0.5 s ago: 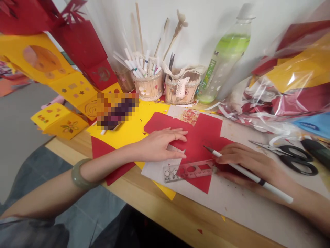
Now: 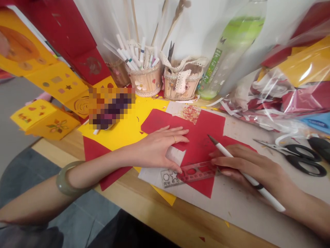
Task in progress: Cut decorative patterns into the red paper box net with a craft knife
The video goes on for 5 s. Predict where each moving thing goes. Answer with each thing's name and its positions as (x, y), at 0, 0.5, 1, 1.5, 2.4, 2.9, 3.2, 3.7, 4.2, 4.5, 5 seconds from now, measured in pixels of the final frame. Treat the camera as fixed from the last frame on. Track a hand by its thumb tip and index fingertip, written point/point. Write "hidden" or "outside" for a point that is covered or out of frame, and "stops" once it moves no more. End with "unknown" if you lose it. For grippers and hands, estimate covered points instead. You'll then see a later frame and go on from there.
white pen with black band: (247, 174) (234, 166) (232, 165) (231, 164) (246, 180) (235, 178) (239, 184) (212, 168) (205, 158) (260, 165) (275, 176)
clear plastic stencil ruler: (193, 172) (192, 171) (191, 172) (195, 171) (195, 170) (194, 169) (194, 169) (190, 171) (188, 172) (198, 170) (209, 164)
left hand: (180, 174)/(188, 142) (179, 172)/(188, 142) (180, 174)/(188, 142) (182, 183)/(188, 176) (190, 199)/(192, 178) (189, 197)/(192, 179) (189, 196)/(191, 180) (189, 195)/(192, 179) (189, 194)/(191, 180) (188, 196)/(192, 180) (177, 186)/(189, 170)
right hand: (222, 169)/(211, 163) (213, 170)/(206, 162) (211, 169)/(205, 159) (211, 170)/(205, 162) (211, 169)/(225, 178) (204, 170)/(216, 180) (207, 171)/(218, 183) (191, 168)/(206, 175) (190, 163)/(199, 170) (222, 164)/(211, 150) (267, 164)/(223, 154)

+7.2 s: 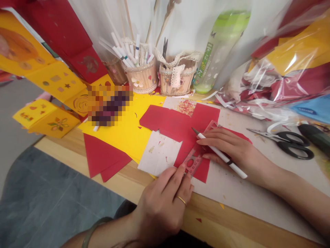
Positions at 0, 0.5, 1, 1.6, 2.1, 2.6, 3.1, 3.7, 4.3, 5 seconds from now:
white pen with black band: (220, 153) (220, 153) (221, 153) (241, 164) (233, 163) (234, 169) (202, 153) (214, 141) (224, 153) (223, 128)
clear plastic stencil ruler: (197, 153) (197, 153) (197, 153) (199, 151) (199, 150) (197, 150) (191, 158) (194, 158) (199, 160) (208, 158)
left hand: (189, 186)/(190, 176) (189, 186)/(189, 177) (189, 187)/(189, 176) (189, 187)/(189, 176) (188, 186)/(189, 175) (188, 188)/(188, 176) (187, 186)/(187, 176) (189, 185)/(188, 176) (192, 215)/(202, 193) (219, 222)/(216, 202)
right hand: (204, 155)/(196, 144) (204, 155)/(197, 144) (207, 155)/(199, 145) (208, 161)/(217, 168) (201, 163)/(211, 168) (202, 163)/(209, 171) (187, 159)/(198, 165) (190, 149)/(198, 153) (208, 160)/(203, 138) (207, 132)/(206, 115)

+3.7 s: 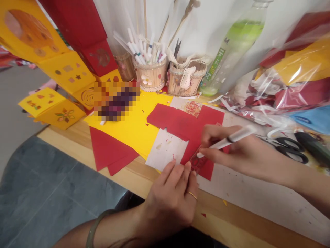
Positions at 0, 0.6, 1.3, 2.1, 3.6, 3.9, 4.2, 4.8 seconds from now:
white pen with black band: (227, 141) (231, 154) (231, 131) (201, 118) (193, 118) (192, 117) (194, 117) (267, 179)
clear plastic stencil ruler: (201, 157) (207, 158) (215, 158) (200, 155) (197, 154) stops
left hand: (196, 182)/(195, 173) (202, 209)/(211, 189) (225, 217)/(221, 198) (215, 210)/(214, 195) (213, 199)/(213, 190) (214, 202)/(213, 191) (212, 203)/(213, 190) (211, 204)/(214, 189)
right hand: (202, 147)/(210, 152) (215, 159)/(211, 138) (215, 133)/(214, 117) (187, 127)/(189, 110) (180, 129)/(180, 110) (180, 130)/(179, 111) (182, 129)/(181, 111) (226, 164)/(235, 176)

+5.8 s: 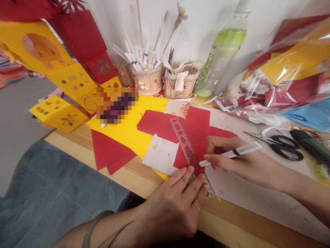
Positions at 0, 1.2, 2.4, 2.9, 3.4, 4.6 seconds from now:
white pen with black band: (229, 154) (260, 132) (258, 174) (274, 189) (242, 179) (229, 182)
clear plastic stencil ruler: (190, 153) (189, 152) (190, 153) (202, 148) (193, 155) (190, 156)
left hand: (202, 201)/(206, 186) (207, 203)/(206, 187) (206, 202)/(207, 186) (247, 231)/(248, 215) (183, 155)/(189, 145) (184, 157)/(186, 148)
right hand: (203, 155)/(216, 165) (222, 129)/(222, 138) (220, 161)/(216, 161) (232, 175)/(229, 163) (219, 168)/(212, 164) (221, 174)/(204, 165)

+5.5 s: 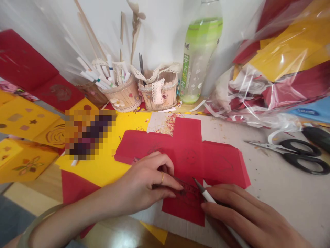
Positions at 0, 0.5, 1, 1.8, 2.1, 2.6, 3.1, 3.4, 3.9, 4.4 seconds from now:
white pen with black band: (221, 215) hidden hidden (245, 234) (224, 219) (206, 191) outside (242, 214) (239, 204) (240, 205)
clear plastic stencil ruler: (181, 186) (180, 185) (181, 187) (178, 183) (176, 184) (177, 184) (176, 191) (178, 186) (181, 190) (182, 188)
left hand: (178, 193)/(184, 190) (178, 192)/(181, 194) (179, 195)/(178, 192) (177, 195)/(178, 189) (176, 194)/(175, 190) (169, 191)/(179, 191) (174, 195)/(178, 175) (170, 186)/(174, 173) (171, 201)/(173, 189) (175, 200)/(179, 188)

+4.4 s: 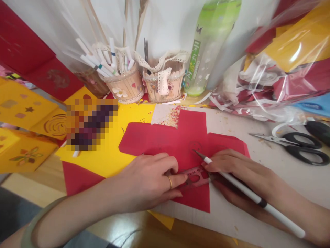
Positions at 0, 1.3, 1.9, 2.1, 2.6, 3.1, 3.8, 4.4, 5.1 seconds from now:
white pen with black band: (250, 194) (250, 193) (284, 181) (270, 201) (257, 203) (251, 200) (280, 175) (323, 187) hidden
clear plastic stencil ruler: (190, 178) (191, 176) (189, 177) (187, 178) (185, 179) (185, 179) (190, 180) (210, 160) (285, 169)
left hand: (183, 190)/(186, 178) (185, 189)/(182, 179) (184, 189)/(179, 180) (185, 190)/(180, 180) (186, 194)/(181, 181) (184, 194)/(181, 180) (182, 198)/(182, 181) (150, 154)/(171, 149) (165, 242)/(172, 220)
right hand: (218, 178)/(205, 172) (222, 178)/(206, 171) (241, 171)/(238, 175) (218, 182)/(227, 195) (211, 185)/(218, 195) (210, 184)/(226, 204) (222, 166)/(212, 159) (272, 163)/(271, 163) unknown

